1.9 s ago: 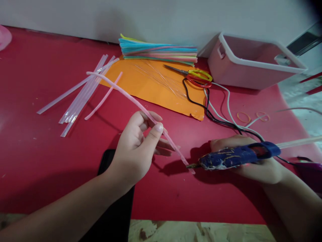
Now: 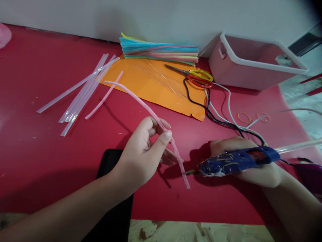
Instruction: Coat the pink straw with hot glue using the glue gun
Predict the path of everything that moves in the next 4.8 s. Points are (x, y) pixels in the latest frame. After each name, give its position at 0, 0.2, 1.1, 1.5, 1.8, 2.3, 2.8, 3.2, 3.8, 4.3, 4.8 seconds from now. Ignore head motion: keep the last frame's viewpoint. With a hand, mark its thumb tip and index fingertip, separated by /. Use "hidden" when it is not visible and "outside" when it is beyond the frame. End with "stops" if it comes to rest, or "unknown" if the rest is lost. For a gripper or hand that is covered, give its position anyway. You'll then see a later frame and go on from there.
long pink straw: (157, 120) (157, 119) (158, 122) (159, 122) (158, 122) (160, 123) (162, 124) (162, 124) (164, 125) stops
blue hot glue gun: (234, 162) (234, 163) (232, 163) (232, 162) (236, 163) (234, 162) (234, 161) (234, 160) (234, 160) (233, 159) (242, 147)
left hand: (174, 131)/(166, 130) (174, 131)/(165, 130) (174, 133)/(167, 134) (174, 133)/(168, 134) (171, 132)/(167, 132) (174, 135)/(168, 134) (178, 137)/(170, 137) (179, 137)/(171, 137) (181, 139)/(172, 139) stops
right hand: (233, 172)/(219, 170) (235, 173)/(218, 172) (234, 174)/(217, 172) (233, 172)/(217, 170) (238, 175)/(220, 171) (237, 175)/(215, 169) (233, 175)/(217, 170) (235, 175)/(217, 171) (234, 174)/(219, 173) (232, 173)/(219, 170) (234, 164)/(217, 148)

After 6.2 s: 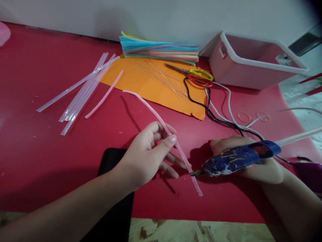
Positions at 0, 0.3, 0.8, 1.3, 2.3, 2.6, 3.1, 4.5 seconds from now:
long pink straw: (165, 126) (166, 128) (168, 129) (169, 130) (172, 132) (172, 132) (172, 132) (163, 125)
blue hot glue gun: (237, 158) (237, 158) (237, 158) (236, 157) (235, 158) (235, 158) (235, 157) (240, 131)
left hand: (179, 137)/(172, 136) (180, 138)/(173, 137) (181, 138)/(174, 138) (182, 139)/(176, 138) (183, 142)/(178, 141) (183, 142)/(178, 141) (183, 142)/(179, 142) (181, 136)/(173, 136)
right hand: (236, 170)/(221, 167) (237, 171)/(223, 169) (232, 168)/(223, 170) (234, 170)/(221, 169) (235, 171)/(219, 168) (235, 170)/(223, 170) (230, 167)/(221, 171) (230, 145)/(222, 130)

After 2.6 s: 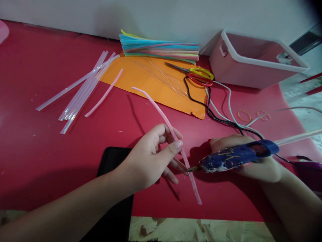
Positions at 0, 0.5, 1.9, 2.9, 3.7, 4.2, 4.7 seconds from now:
long pink straw: (172, 131) (172, 131) (163, 124) (154, 125) (156, 118) (148, 115) (146, 111)
blue hot glue gun: (235, 157) (235, 156) (240, 130) (202, 150) (202, 150) (200, 150) (249, 113)
left hand: (183, 141)/(178, 140) (183, 141)/(179, 141) (181, 134)/(173, 135) (173, 129)/(169, 133) (178, 126)/(166, 131) (175, 120)/(164, 127) (175, 120)/(161, 127)
right hand: (235, 169)/(223, 169) (230, 166)/(221, 170) (230, 144)/(222, 130) (208, 160)/(208, 166) (200, 164)/(203, 172) (220, 150)/(201, 136) (232, 131)/(239, 127)

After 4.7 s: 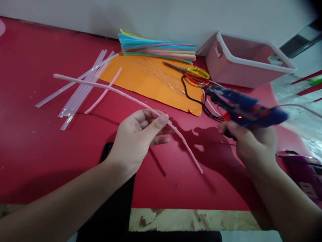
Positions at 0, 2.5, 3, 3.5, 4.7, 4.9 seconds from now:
long pink straw: (145, 106) (149, 109) (149, 106) (153, 108) (162, 119) (166, 120)
blue hot glue gun: (241, 109) (217, 138) (218, 138) hidden (240, 142) (239, 140)
left hand: (173, 114)/(160, 121) (182, 124)/(166, 126) (188, 126)/(168, 128) (183, 126)/(168, 129) (182, 124)/(172, 126) (192, 134)/(177, 130)
right hand: (226, 126)/(233, 123) (224, 155)/(226, 165) (225, 154)/(224, 162) unknown

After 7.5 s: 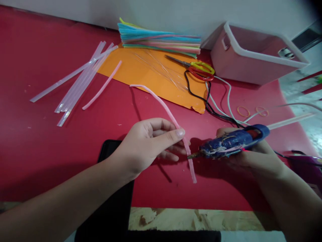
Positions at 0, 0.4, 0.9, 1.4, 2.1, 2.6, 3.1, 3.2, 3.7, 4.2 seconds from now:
long pink straw: (172, 118) (173, 119) (174, 120) (175, 121) (172, 122) (174, 124) (176, 128) (177, 129) (177, 128) (180, 128)
left hand: (188, 130)/(179, 138) (188, 134)/(180, 139) (190, 136)/(181, 142) (188, 138)/(177, 142) (184, 129)/(172, 135) (188, 135)/(173, 137) (188, 137)/(176, 139) stops
right hand: (223, 159)/(225, 155) (226, 160)/(227, 157) (225, 159)/(225, 155) (225, 160)/(225, 155) (228, 159)/(226, 154) (226, 159)/(227, 155) (225, 159)/(224, 154) (225, 158)/(222, 152) (224, 157)/(220, 148) (225, 157)/(217, 143)

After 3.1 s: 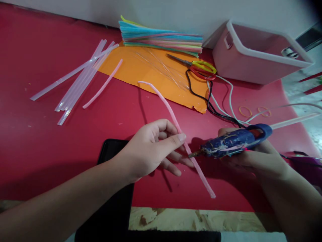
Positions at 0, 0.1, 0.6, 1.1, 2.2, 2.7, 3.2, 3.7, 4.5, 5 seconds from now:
long pink straw: (178, 128) (179, 128) (179, 128) (181, 128) (181, 126) (180, 127) (181, 123) (184, 107) (186, 112) (187, 109)
blue hot glue gun: (233, 142) (233, 142) (231, 142) (231, 141) (231, 139) (229, 139) (231, 136) (234, 135) (236, 137) (238, 136)
left hand: (190, 137)/(178, 139) (189, 137)/(178, 140) (188, 138)/(177, 140) (189, 138)/(179, 141) (189, 139)/(179, 141) (190, 129)/(179, 143) (209, 154)/(186, 139) (201, 155)/(189, 131) (199, 153)/(186, 124) (198, 155)/(186, 121)
right hand: (227, 159)/(226, 154) (227, 159)/(225, 152) (226, 157)/(222, 148) (227, 158)/(219, 143) (226, 157)/(226, 157) (225, 157)/(228, 160) (224, 153)/(226, 155) (224, 153)/(225, 156) (222, 153)/(223, 152) (222, 153)/(222, 150)

